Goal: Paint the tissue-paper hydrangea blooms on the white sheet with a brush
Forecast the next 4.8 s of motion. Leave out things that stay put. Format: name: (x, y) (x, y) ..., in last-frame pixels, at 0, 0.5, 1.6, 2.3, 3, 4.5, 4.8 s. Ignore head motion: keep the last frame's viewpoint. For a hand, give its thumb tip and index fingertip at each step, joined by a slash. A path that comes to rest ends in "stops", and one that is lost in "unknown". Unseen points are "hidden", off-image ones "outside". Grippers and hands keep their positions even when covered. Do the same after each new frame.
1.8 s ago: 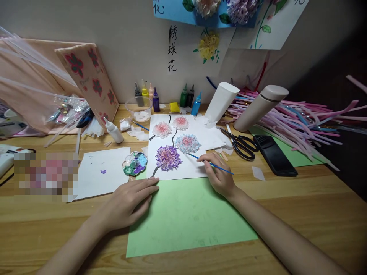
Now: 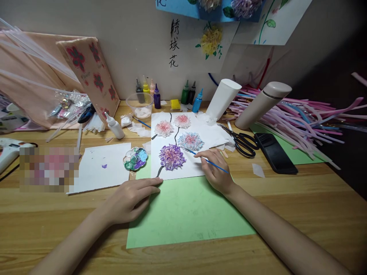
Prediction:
thin blue paintbrush: (208, 160) (206, 161) (190, 156) (213, 161) (218, 161) (225, 157) (224, 158)
left hand: (146, 195)/(161, 193) (146, 196)/(161, 193) (142, 189)/(154, 188) (143, 181)/(156, 173) stops
right hand: (203, 160)/(196, 158) (201, 159)/(194, 157) (185, 156)/(177, 154) (210, 161)/(202, 160) (213, 159)/(205, 158) (220, 154)/(212, 157) (217, 156)/(210, 158)

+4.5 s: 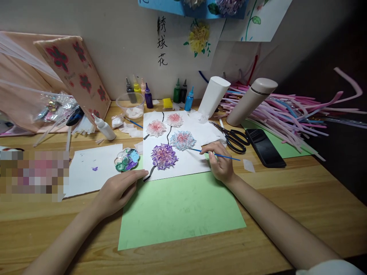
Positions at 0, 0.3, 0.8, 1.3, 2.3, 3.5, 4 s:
thin blue paintbrush: (214, 154) (213, 155) (213, 158) (171, 168) (221, 155) (214, 158) (214, 158)
right hand: (209, 152)/(202, 155) (207, 154)/(200, 156) (207, 156)/(200, 158) (167, 167)/(158, 166) (218, 155)/(213, 156) (210, 158)/(205, 157) (210, 157)/(204, 157)

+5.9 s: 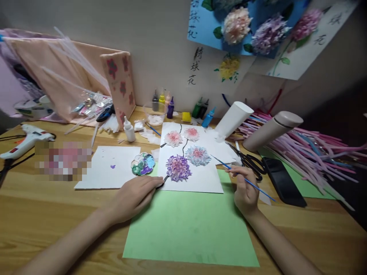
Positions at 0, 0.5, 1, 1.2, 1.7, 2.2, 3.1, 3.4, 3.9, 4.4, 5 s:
thin blue paintbrush: (242, 177) (239, 172) (238, 175) (240, 176) (242, 176) (201, 173) (223, 165) (213, 172) (211, 168) (214, 170) (209, 168)
left hand: (153, 190)/(165, 182) (152, 190)/(165, 180) (151, 190)/(164, 182) (151, 190)/(164, 183) (153, 190)/(165, 183) (153, 191)/(164, 188) (153, 190)/(165, 189) stops
right hand: (240, 174)/(231, 171) (236, 169)/(227, 172) (234, 171)/(227, 172) (234, 171)/(227, 173) (236, 172)/(228, 172) (192, 168)/(182, 172) (220, 161)/(211, 163) (207, 168)/(201, 167) (207, 165)/(201, 165) (208, 166)/(203, 166) (203, 165)/(198, 163)

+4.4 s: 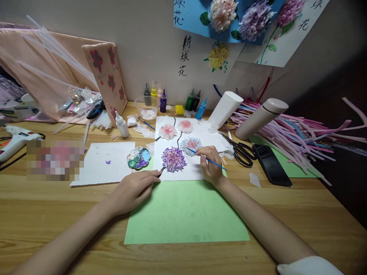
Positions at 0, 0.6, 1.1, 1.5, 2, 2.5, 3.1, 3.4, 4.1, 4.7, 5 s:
thin blue paintbrush: (206, 159) (201, 157) (177, 170) (163, 169) (205, 154) (204, 152) (203, 148) (204, 152) (166, 166) (174, 164) (219, 164)
right hand: (201, 156)/(195, 156) (196, 154)/(191, 153) (174, 169)/(168, 167) (160, 170)/(155, 169) (199, 152)/(192, 153) (202, 148)/(196, 152) (200, 146)/(195, 150) (200, 149)/(194, 151) (166, 169)/(160, 167) (173, 165)/(167, 163) (210, 161)/(206, 159)

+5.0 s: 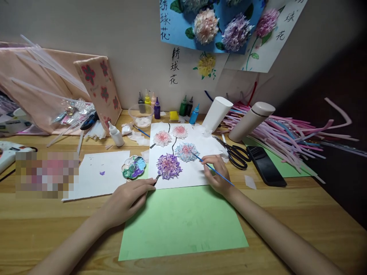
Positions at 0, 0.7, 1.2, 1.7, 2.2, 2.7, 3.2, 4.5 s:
thin blue paintbrush: (213, 170) (213, 171) (214, 172) (204, 174) (155, 158) (224, 153) (213, 156) (214, 154)
left hand: (145, 193)/(156, 191) (145, 192)/(157, 188) (146, 192)/(157, 189) (145, 194)/(157, 191) (142, 197)/(155, 191) (139, 190)/(147, 182) (147, 202)/(162, 198) (146, 198)/(159, 197)
right hand: (204, 167)/(200, 165) (206, 168)/(201, 168) (205, 169)/(200, 168) (193, 170)/(187, 172) (147, 160)/(146, 166) (216, 149)/(210, 152) (209, 154)/(204, 157) (212, 152)/(207, 155)

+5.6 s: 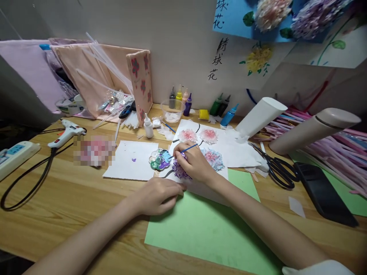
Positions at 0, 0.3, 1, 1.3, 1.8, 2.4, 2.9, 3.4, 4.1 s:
thin blue paintbrush: (182, 151) (205, 152) (257, 162) (257, 164) (258, 164) (264, 169) (257, 171) (273, 181) (179, 156)
left hand: (174, 197)/(183, 199) (173, 194)/(184, 196) (175, 188)/(185, 191) (174, 189)/(185, 191) (175, 189)/(185, 192) (174, 190)/(185, 192) (174, 190)/(186, 192) (174, 191)/(186, 193) (172, 195)/(184, 199)
right hand: (176, 153)/(174, 160) (197, 151)/(191, 155) (248, 160)/(244, 161) (250, 160)/(245, 162) (250, 161)/(245, 162) (256, 162)/(248, 166) (248, 167)/(241, 171) (255, 172)/(245, 173) (177, 155)/(173, 160)

